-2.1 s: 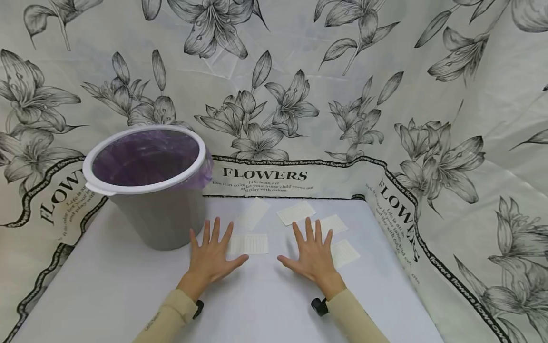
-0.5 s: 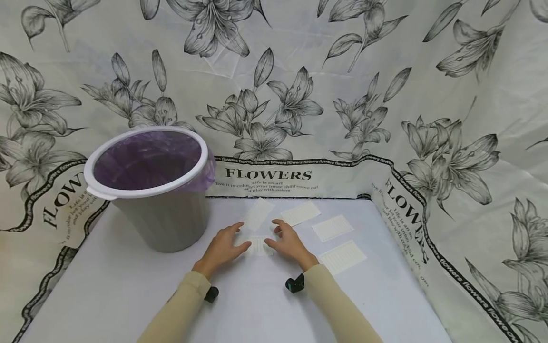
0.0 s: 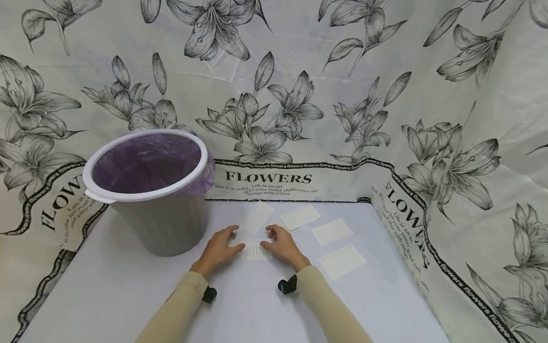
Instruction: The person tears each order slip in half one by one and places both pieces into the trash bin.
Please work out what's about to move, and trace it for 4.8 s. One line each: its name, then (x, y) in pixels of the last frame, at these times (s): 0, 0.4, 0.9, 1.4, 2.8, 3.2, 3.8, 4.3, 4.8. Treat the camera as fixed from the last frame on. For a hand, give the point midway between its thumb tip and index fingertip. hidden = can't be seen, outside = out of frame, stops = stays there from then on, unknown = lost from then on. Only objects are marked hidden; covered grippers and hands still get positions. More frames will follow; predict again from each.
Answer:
white paper order slip: (253, 250) (251, 249) (249, 250) (250, 254) (255, 258) (255, 260) (254, 264) (250, 267) (252, 262)
left hand: (250, 235) (248, 238) (248, 241) (251, 245) (262, 243) (263, 246) (263, 248) (261, 250) (254, 248)
right hand: (272, 236) (270, 240) (269, 243) (265, 243) (269, 241) (267, 245) (266, 249) (265, 253) (273, 247)

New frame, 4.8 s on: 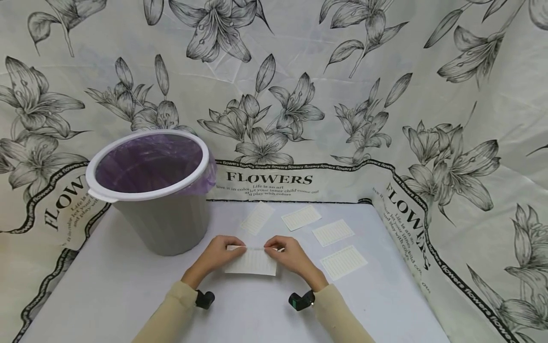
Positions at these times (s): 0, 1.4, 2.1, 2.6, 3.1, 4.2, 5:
white paper order slip: (253, 262) (255, 262) (255, 261) (250, 256) (250, 254) (239, 251) (231, 247)
left hand: (255, 248) (251, 248) (252, 248) (248, 245) (247, 246) (241, 241) (235, 235)
right hand: (273, 248) (277, 249) (278, 248) (281, 247) (283, 247) (289, 244) (293, 239)

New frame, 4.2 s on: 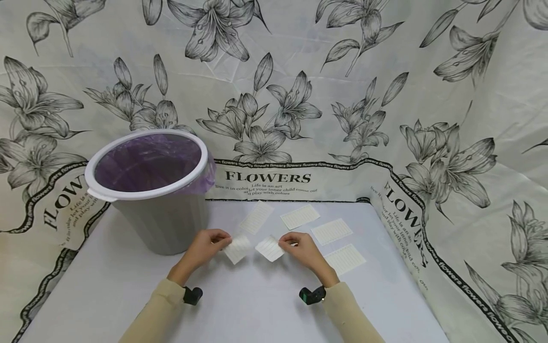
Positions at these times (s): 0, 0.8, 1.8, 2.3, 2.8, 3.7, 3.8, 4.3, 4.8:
white paper order slip: (238, 250) (230, 246) (236, 222) (220, 198) (191, 172) (142, 159) (138, 159) stops
left hand: (241, 240) (234, 234) (240, 209) (225, 186) (190, 162) (137, 151) (134, 152) (130, 148) (131, 148)
right hand: (288, 243) (292, 237) (283, 218) (268, 201) (250, 172) (214, 143) (212, 141) (201, 142) (196, 145)

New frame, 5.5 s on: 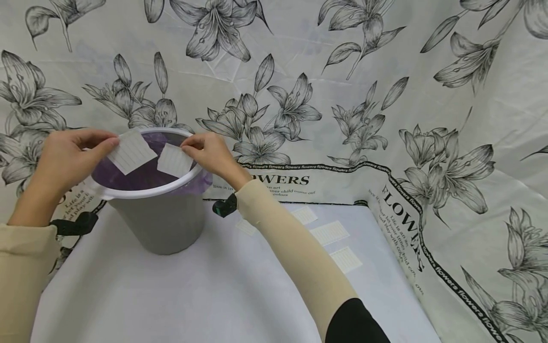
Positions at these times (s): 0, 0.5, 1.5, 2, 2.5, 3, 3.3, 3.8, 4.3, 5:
white paper order slip: (132, 152) (135, 150) (152, 186) hidden hidden hidden hidden hidden hidden hidden
left hand: (129, 140) (133, 135) (151, 138) (194, 142) (228, 154) (250, 184) (255, 203) (254, 223) (250, 224) (247, 224)
right hand: (191, 148) (196, 149) (243, 156) (270, 165) (277, 185) (277, 203) (274, 212) (270, 220) (274, 217) (281, 213)

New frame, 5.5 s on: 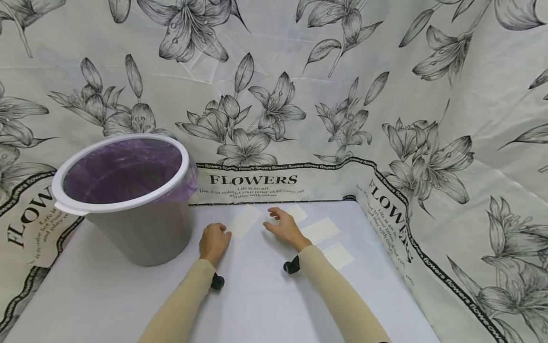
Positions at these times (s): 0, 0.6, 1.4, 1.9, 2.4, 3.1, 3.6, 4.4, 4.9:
white paper order slip: (243, 222) (241, 236) (235, 252) (236, 252) (238, 256) (241, 262) (243, 266) (242, 270) (241, 271)
left hand: (237, 231) (233, 239) (231, 247) (235, 246) (244, 242) (249, 245) (251, 250) stops
right hand: (274, 216) (268, 221) (252, 241) (252, 240) (251, 241) (254, 244) (255, 247) (256, 253) (255, 254)

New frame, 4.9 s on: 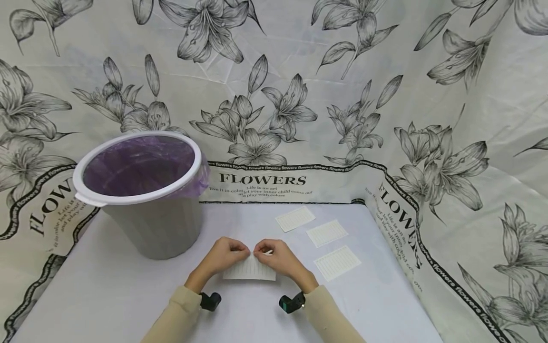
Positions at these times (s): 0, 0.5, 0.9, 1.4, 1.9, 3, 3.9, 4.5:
white paper order slip: (250, 268) (248, 271) (249, 271) (249, 266) (249, 263) (249, 263) (246, 257) (234, 252)
left hand: (258, 252) (257, 254) (257, 254) (257, 251) (250, 249) (248, 250) (244, 247) (239, 246)

